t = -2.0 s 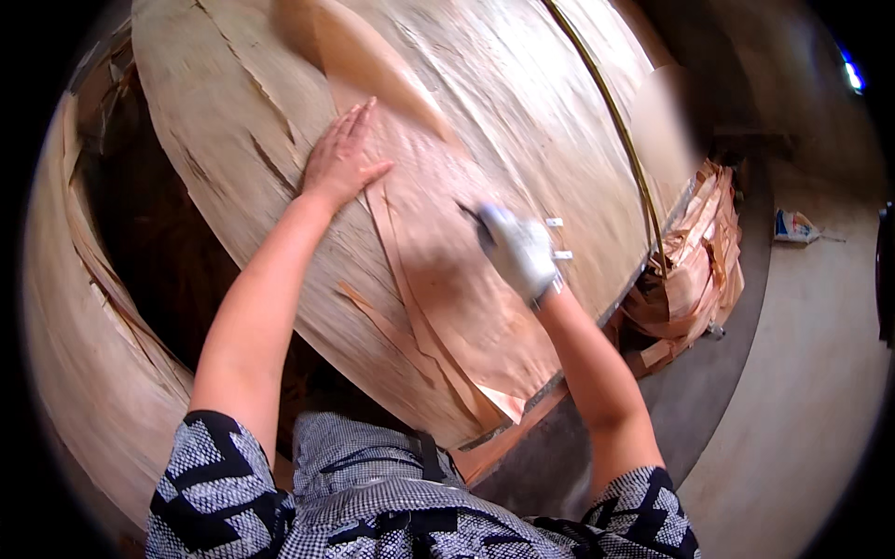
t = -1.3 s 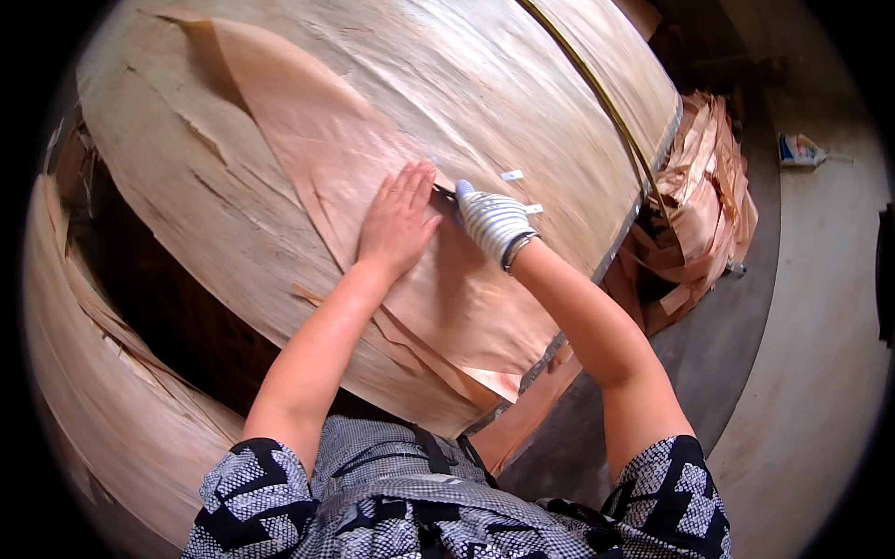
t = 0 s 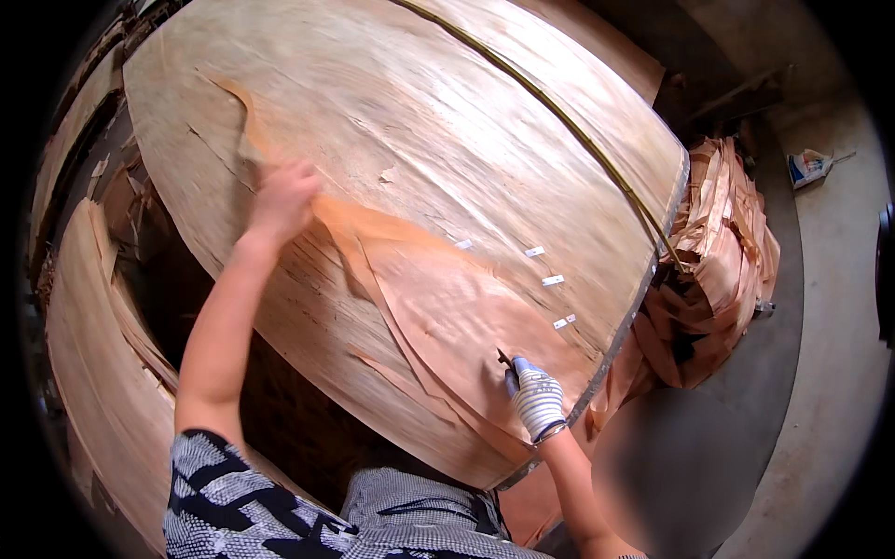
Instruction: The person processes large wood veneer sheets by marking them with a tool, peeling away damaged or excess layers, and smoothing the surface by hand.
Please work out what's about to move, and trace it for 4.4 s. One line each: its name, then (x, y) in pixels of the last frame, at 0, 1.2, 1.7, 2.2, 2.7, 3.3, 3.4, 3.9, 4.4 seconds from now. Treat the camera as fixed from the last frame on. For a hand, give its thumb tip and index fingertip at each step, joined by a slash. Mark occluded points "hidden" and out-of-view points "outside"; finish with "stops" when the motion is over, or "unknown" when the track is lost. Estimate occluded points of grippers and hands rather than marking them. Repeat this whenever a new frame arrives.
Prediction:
pointed reddish veneer piece: (454, 321) (508, 366) (491, 359) (473, 354) (489, 342) (480, 327) (476, 332) (475, 343) (475, 343)
white paper tape strip: hidden hidden (634, 264) (634, 273) (635, 223) (493, 217) (468, 217) (442, 245) (387, 226)
left hand: (306, 194)/(307, 197) (548, 430)/(553, 415) (576, 401)/(575, 384) (576, 398)/(569, 388) (382, 266)/(361, 251) (374, 237)/(357, 219) (373, 242)/(357, 227) (392, 297)/(361, 284) (309, 270)/(287, 256)
right hand: (510, 374)/(518, 370) (645, 378)/(642, 370) (656, 282)/(652, 274) (640, 279)/(638, 279) (611, 194)/(605, 192) (368, 213)/(377, 208) (376, 231)/(381, 225) (374, 275)/(382, 273) (304, 232)/(312, 228)

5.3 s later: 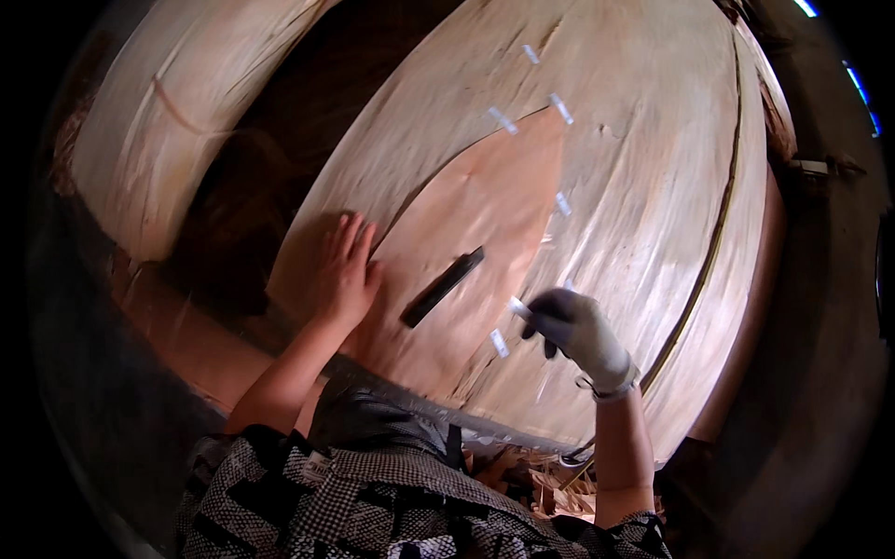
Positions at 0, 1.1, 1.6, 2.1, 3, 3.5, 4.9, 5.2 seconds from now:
black utility knife: (442, 286) (442, 286) (442, 286) (442, 286) (442, 284) (583, 307) (523, 432) (505, 479)
large pale veneer sheet: (608, 126) (608, 126) (608, 126) (608, 126) (608, 126) (608, 126) (610, 181) (638, 206)
white paper tape strip: (520, 309) (499, 335) (460, 388) (469, 366) (487, 320) (569, 273) hidden hidden
left hand: (375, 264)/(370, 225) (479, 339)/(498, 315) (444, 402)/(455, 374) (357, 360)/(354, 339) (425, 306)/(415, 289) (544, 338)/(523, 325) (292, 244)/(292, 228) (383, 274)/(396, 262)
right hand: (533, 318)/(527, 317) (503, 324)/(512, 324) (468, 380)/(469, 376) (372, 329)/(377, 332) (485, 339)/(481, 338) (565, 290)/(557, 278) (504, 425)/(509, 416) (492, 467)/(500, 452)

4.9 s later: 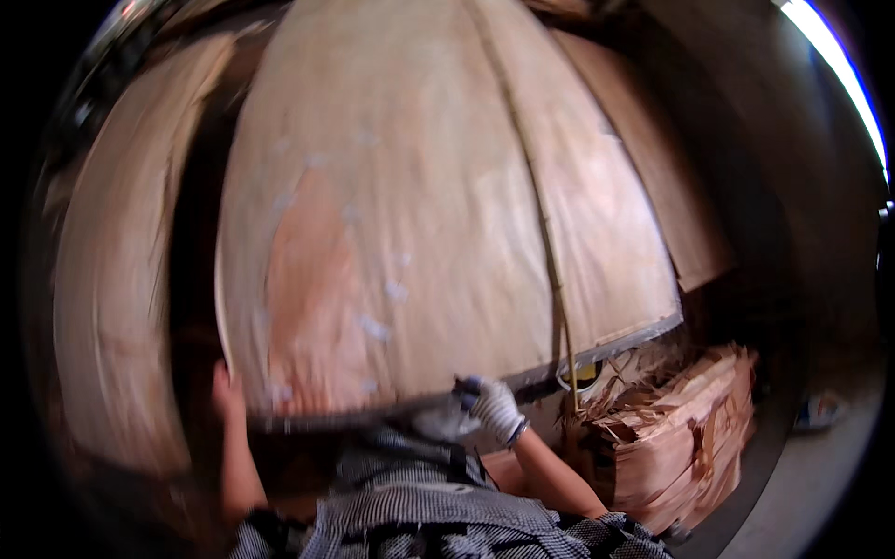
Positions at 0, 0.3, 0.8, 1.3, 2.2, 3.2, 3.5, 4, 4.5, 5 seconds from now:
black utility knife: (464, 389) (461, 424) (329, 286) (346, 344) (453, 469) (645, 484) (649, 522) (655, 485) (708, 505) (729, 485)
large pale veneer sheet: (413, 168) (404, 179) (377, 140) (366, 113) (456, 208) (620, 130) stops
long reddish veneer strip: hidden hidden hidden hidden hidden (688, 497) (681, 499) (705, 472) (746, 483) (748, 432)
left hand: (235, 374)/(229, 363) (249, 331)/(257, 322) (272, 316)/(266, 294) (336, 337)/(321, 299) (256, 405)/(238, 385) (614, 379)/(626, 372) (635, 408)/(642, 406) (630, 434)/(632, 431) (731, 462)/(717, 467) (760, 384)/(752, 375)
right hand: (458, 397)/(461, 388) (459, 433)/(452, 416) (304, 311)/(321, 303) (320, 353)/(336, 345) (451, 475)/(454, 466) (642, 482)/(641, 481) (645, 518)/(645, 517) (652, 486)/(652, 484) (705, 498)/(710, 489) (725, 480)/(726, 473)

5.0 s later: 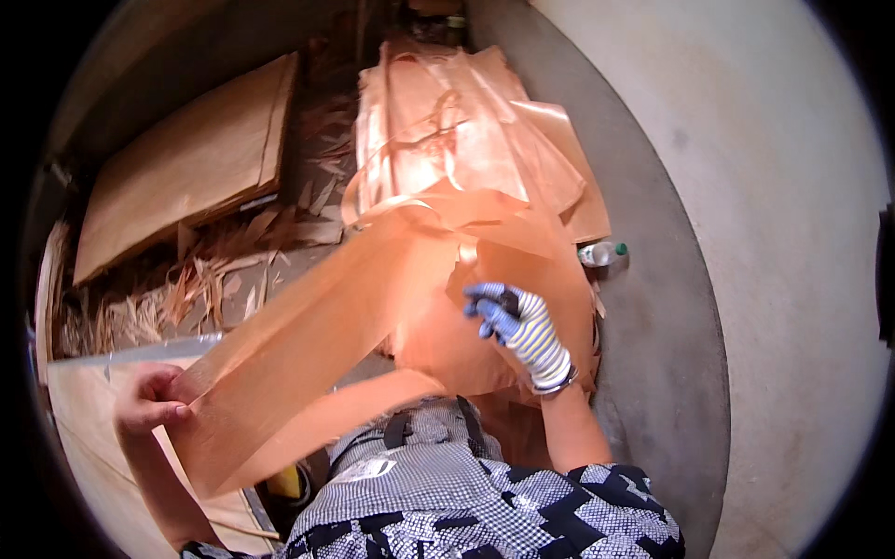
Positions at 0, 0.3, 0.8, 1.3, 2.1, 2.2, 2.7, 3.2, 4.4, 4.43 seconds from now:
black utility knife: (501, 300) (410, 295) (282, 284) (203, 275) (129, 195) (122, 202) (58, 300) hidden (103, 371) (103, 369)
long reddish veneer strip: (329, 321) (261, 412) (178, 488) (118, 316) (99, 263) (96, 266) (72, 319) hidden (97, 387) (97, 387)
left hand: (183, 416)/(188, 397) (178, 459)/(182, 444) (149, 531)/(137, 502) (104, 357)/(107, 339) (159, 356)/(161, 352) (156, 360)/(158, 356) (130, 353)/(140, 363) (144, 407)/(141, 421) (129, 370)/(128, 386) (127, 369)/(127, 386)
right hand: (482, 307)/(470, 293) (340, 315)/(304, 301) (257, 392)/(249, 392) (211, 287)/(214, 304) (112, 201)/(112, 205) (101, 204)/(101, 212) (61, 302)/(59, 308) unknown

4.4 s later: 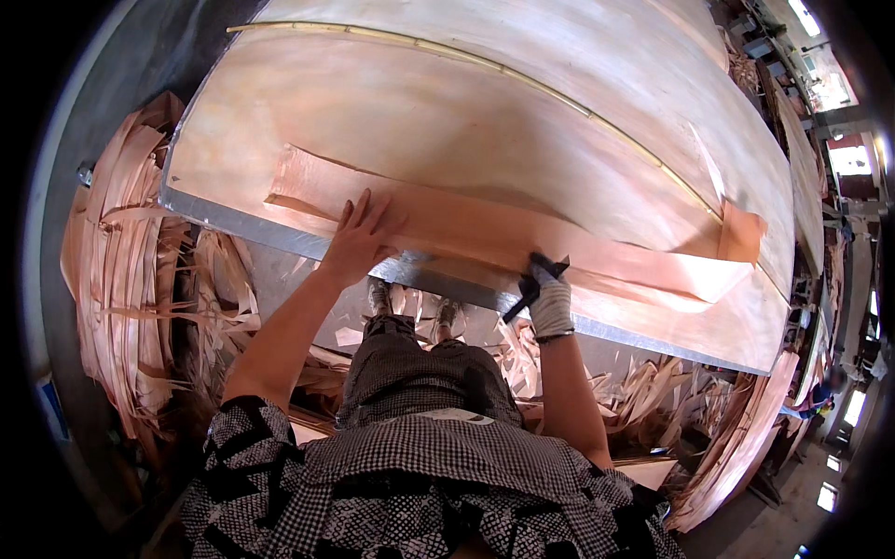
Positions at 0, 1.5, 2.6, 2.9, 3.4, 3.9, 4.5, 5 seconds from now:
black utility knife: (533, 291) (485, 251) (423, 218) (472, 238) (568, 370) (638, 252) (377, 153) (446, 246)
long reddish veneer strip: (489, 231) (508, 252) (510, 246) (538, 262) (529, 267) (549, 202) (405, 101) (392, 90)
left hand: (392, 249)/(404, 219) (349, 209)/(331, 179) (379, 228)/(347, 180) (444, 263)/(437, 217) (438, 261)/(430, 216) (435, 261)/(426, 230) (422, 223)/(414, 185) (232, 118)/(254, 107)
right hand: (536, 264)/(536, 254) (469, 259)/(475, 250) (437, 222)/(440, 218) (491, 243)/(492, 238) (575, 371)/(578, 366) (632, 254)/(638, 256) (378, 178)/(379, 150) (448, 249)/(452, 241)

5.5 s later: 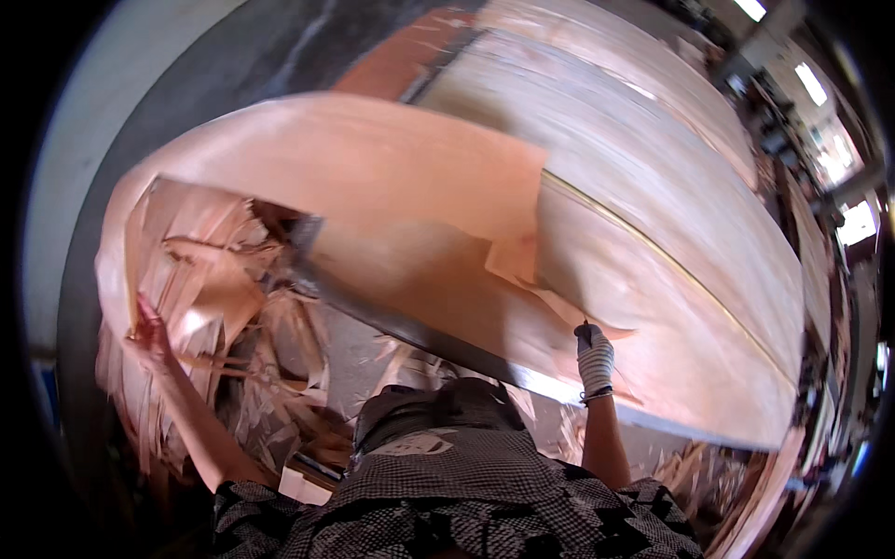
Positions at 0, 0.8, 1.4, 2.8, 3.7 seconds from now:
black utility knife: (586, 333) (262, 183) (401, 172) (368, 123) hidden
long reddish veneer strip: (336, 147) (157, 179) (222, 171) hidden hidden
white paper tape strip: hidden hidden hidden (397, 108) (321, 267)
left hand: (125, 312)/(135, 283) (83, 231)/(86, 224) (215, 220)/(218, 224) (387, 105)/(385, 109) (367, 180)/(382, 188)
right hand: (583, 333)/(583, 330) (264, 189)/(259, 178) (398, 172)/(402, 173) (355, 123)/(362, 125) (288, 291)/(286, 289)

